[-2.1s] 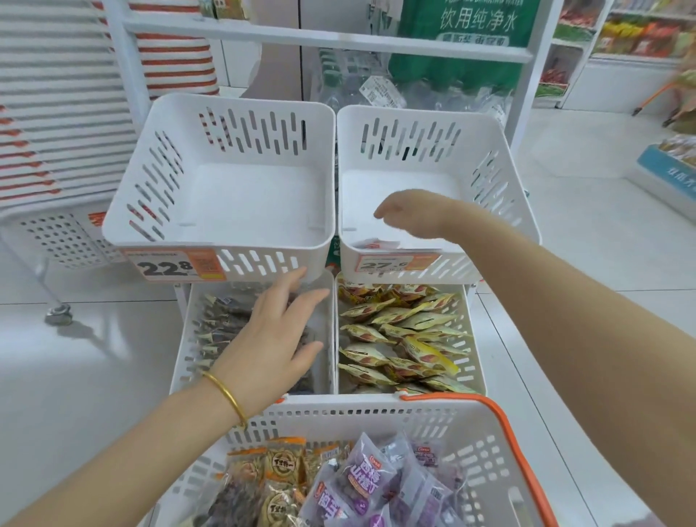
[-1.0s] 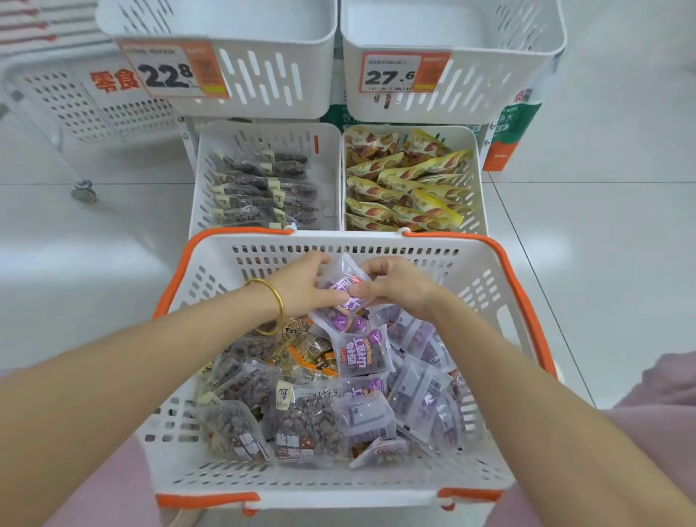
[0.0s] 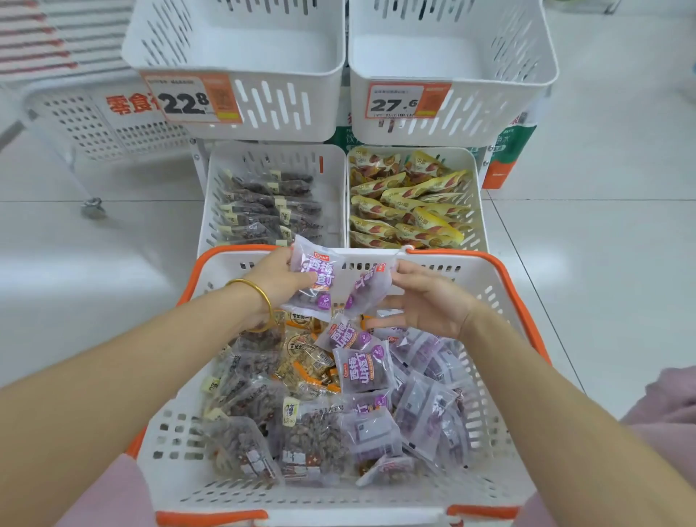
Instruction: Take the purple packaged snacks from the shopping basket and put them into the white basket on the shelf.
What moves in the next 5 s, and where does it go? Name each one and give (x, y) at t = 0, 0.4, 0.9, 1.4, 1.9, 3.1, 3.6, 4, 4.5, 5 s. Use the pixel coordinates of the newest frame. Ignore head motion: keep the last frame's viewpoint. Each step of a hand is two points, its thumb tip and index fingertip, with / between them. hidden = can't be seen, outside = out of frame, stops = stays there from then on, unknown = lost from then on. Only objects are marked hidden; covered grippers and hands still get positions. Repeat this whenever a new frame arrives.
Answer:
purple snack packet: (313, 277) (315, 277) (336, 253) (351, 211) outside (383, 58) stops
purple snack packet: (369, 289) (379, 301) (376, 264) (371, 221) (420, 12) (381, 75) stops
purple snack packet: hidden hidden hidden hidden hidden (396, 312) (404, 309) (351, 270) (351, 259) (328, 219)
purple snack packet: (363, 367) (363, 367) (363, 367) (363, 367) (363, 367) (363, 367) (363, 367) (363, 367) (371, 372) (388, 244)
left hand: (327, 275)/(302, 278) (316, 273)/(300, 272) (344, 241)/(339, 250) (383, 242)/(365, 209) (382, 85)/outside (353, 278)/(358, 257) (379, 291)/(380, 263) (357, 281)/(352, 258) (371, 270)/(350, 259) (326, 218)/(315, 199)
right hand: (382, 278)/(364, 275) (372, 293)/(363, 288) (370, 248)/(369, 238) (358, 199)/(366, 158) (421, 18)/outside (427, 296)/(419, 289) (403, 297)/(423, 284) (389, 261)/(377, 277) (381, 373)/(376, 349) (386, 254)/(381, 246)

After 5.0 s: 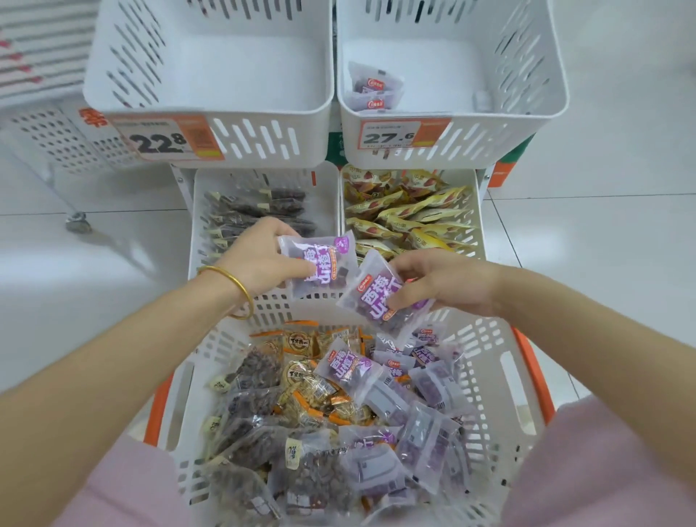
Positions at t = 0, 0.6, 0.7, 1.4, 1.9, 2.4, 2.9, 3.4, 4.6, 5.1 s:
purple snack packet: (320, 264) (326, 244) (327, 242) (332, 226) outside (386, 33) (374, 37) (370, 37) stops
purple snack packet: (383, 296) (367, 258) (365, 255) (359, 245) (420, 58) (379, 62) (380, 63) (374, 72) (374, 63) (374, 63)
left hand: (318, 268)/(305, 247) (329, 234)/(334, 235) (330, 228)/(337, 232) (382, 277)/(350, 221) (427, 106)/(411, 12) (369, 97)/(347, 24) (370, 99)/(347, 24) (369, 100)/(348, 25) (352, 293)/(363, 266) (345, 303)/(355, 280)
right hand: (381, 312)/(376, 297) (372, 265)/(358, 253) (373, 262)/(357, 250) (363, 244)/(353, 214) (415, 83)/(423, 32) (393, 73)/(392, 36) (381, 50)/(384, 54) (373, 62)/(385, 43) (412, 304)/(395, 304) (402, 356)/(404, 365)

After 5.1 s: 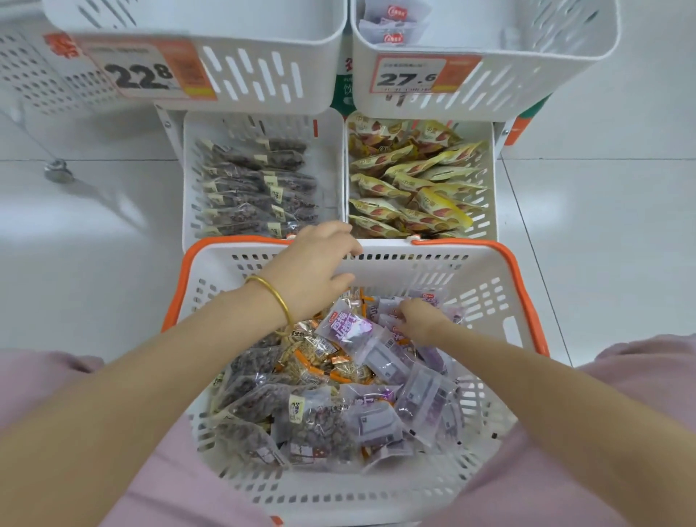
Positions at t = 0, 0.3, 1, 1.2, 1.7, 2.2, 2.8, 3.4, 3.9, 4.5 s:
purple snack packet: (394, 317) (396, 304) (340, 306) (349, 260) (347, 221) (365, 187) outside outside outside outside
purple snack packet: (348, 328) (348, 328) (355, 343) (370, 306) (382, 256) (389, 218) outside outside stops
left hand: (352, 267)/(362, 243) (349, 270)/(358, 246) (340, 272)/(343, 240) (328, 246)/(298, 219) (350, 223)/(361, 218) (406, 240)/(382, 185) outside outside outside (353, 348)/(359, 316)
right hand: (403, 320)/(406, 328) (410, 282)/(399, 283) (368, 315)/(373, 316) (384, 273)/(388, 271) (400, 229)/(407, 227) (396, 180)/(401, 156) outside outside outside (422, 339)/(415, 328)

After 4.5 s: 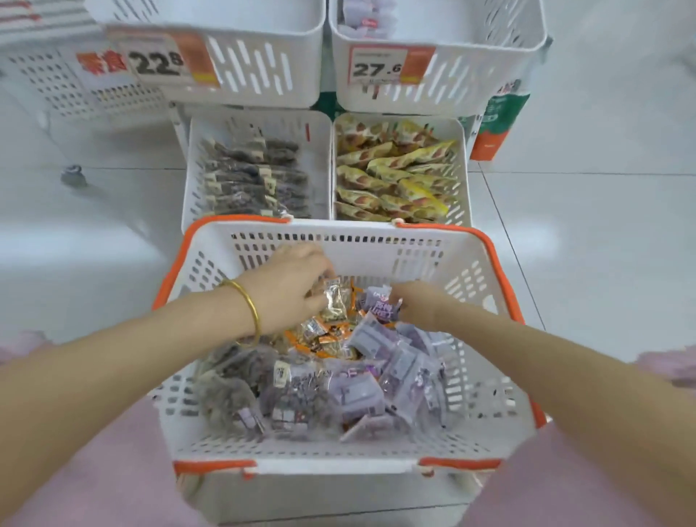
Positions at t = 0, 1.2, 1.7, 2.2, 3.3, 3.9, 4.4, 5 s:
purple snack packet: (378, 304) (387, 297) (373, 306) (383, 287) (302, 244) (324, 184) outside outside
purple snack packet: (375, 339) hidden hidden hidden (378, 234) (354, 194) outside outside
left hand: (330, 292)/(337, 269) (333, 306)/(337, 285) (333, 310)/(338, 288) (331, 304)/(335, 275) (296, 233)/(302, 239) (363, 219)/(342, 180) outside outside
right hand: (402, 312)/(396, 305) (391, 304)/(390, 289) (379, 319)/(377, 295) (381, 290)/(388, 278) (386, 240)/(384, 225) (349, 171)/(340, 165) outside outside

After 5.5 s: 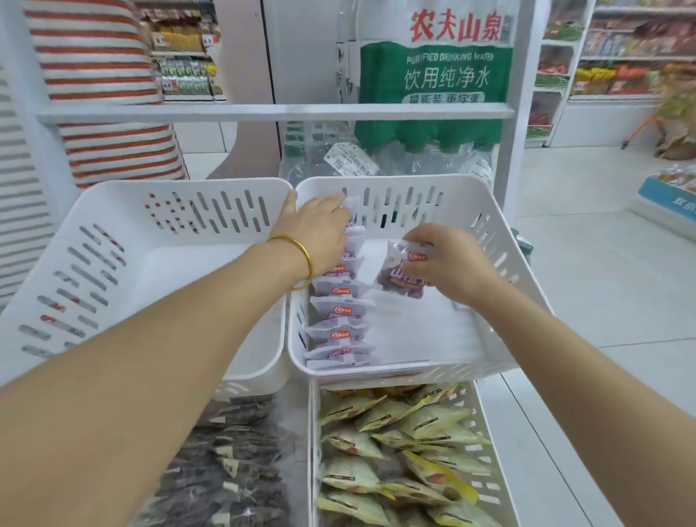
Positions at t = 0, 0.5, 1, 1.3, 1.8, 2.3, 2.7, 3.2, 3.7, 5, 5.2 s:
purple snack packet: (348, 212) (356, 237) (340, 225) stops
purple snack packet: (406, 269) (405, 304) (395, 352) (409, 344) stops
left hand: (338, 226)/(350, 206) (360, 234)/(350, 228) (332, 322)/(344, 293) outside/(329, 488) outside outside outside outside outside outside outside
right hand: (408, 263)/(403, 240) (413, 301)/(403, 284) (425, 341)/(391, 349) (407, 312)/(399, 323) outside outside outside outside outside outside outside

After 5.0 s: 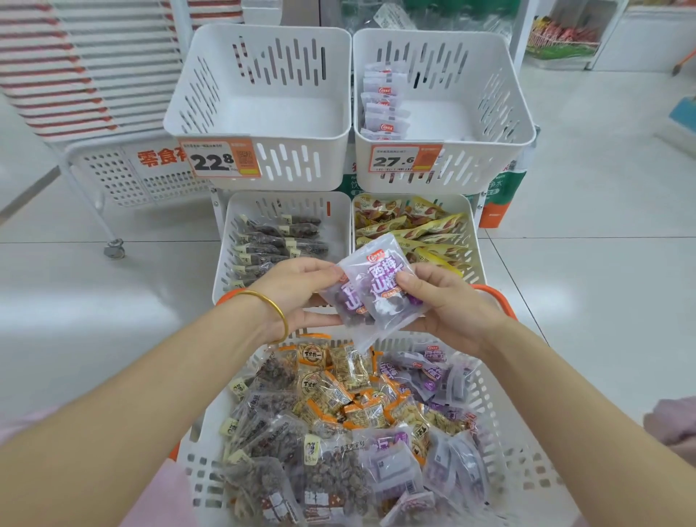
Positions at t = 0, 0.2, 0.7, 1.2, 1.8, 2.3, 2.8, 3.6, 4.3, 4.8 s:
purple snack packet: (350, 298) (352, 282) (363, 274) (369, 264) (446, 130) (434, 130) (426, 132) stops
purple snack packet: (383, 283) (385, 273) (402, 260) (391, 243) (466, 108) (436, 119) (426, 123) stops
purple snack packet: hidden hidden hidden hidden (407, 360) (407, 360) (407, 360) (411, 360) (411, 324) (364, 271)
purple snack packet: hidden hidden hidden hidden hidden hidden hidden (431, 371) (431, 371) (438, 289)
left hand: (344, 272)/(348, 277) (351, 268)/(360, 264) (351, 263)/(357, 255) (355, 251)/(352, 233) (418, 136)/(391, 90) (406, 127)/(402, 127) (406, 132)/(396, 130) (383, 337)/(387, 320) (407, 340)/(404, 294) (370, 271)/(362, 266)
right hand: (394, 279)/(385, 283) (393, 267)/(385, 272) (406, 259)/(399, 256) (361, 274)/(369, 259) (444, 147)/(446, 114) (439, 143)/(431, 124) (445, 121)/(430, 109) (426, 356)/(420, 342) (415, 322)/(444, 315) (443, 265)/(417, 231)

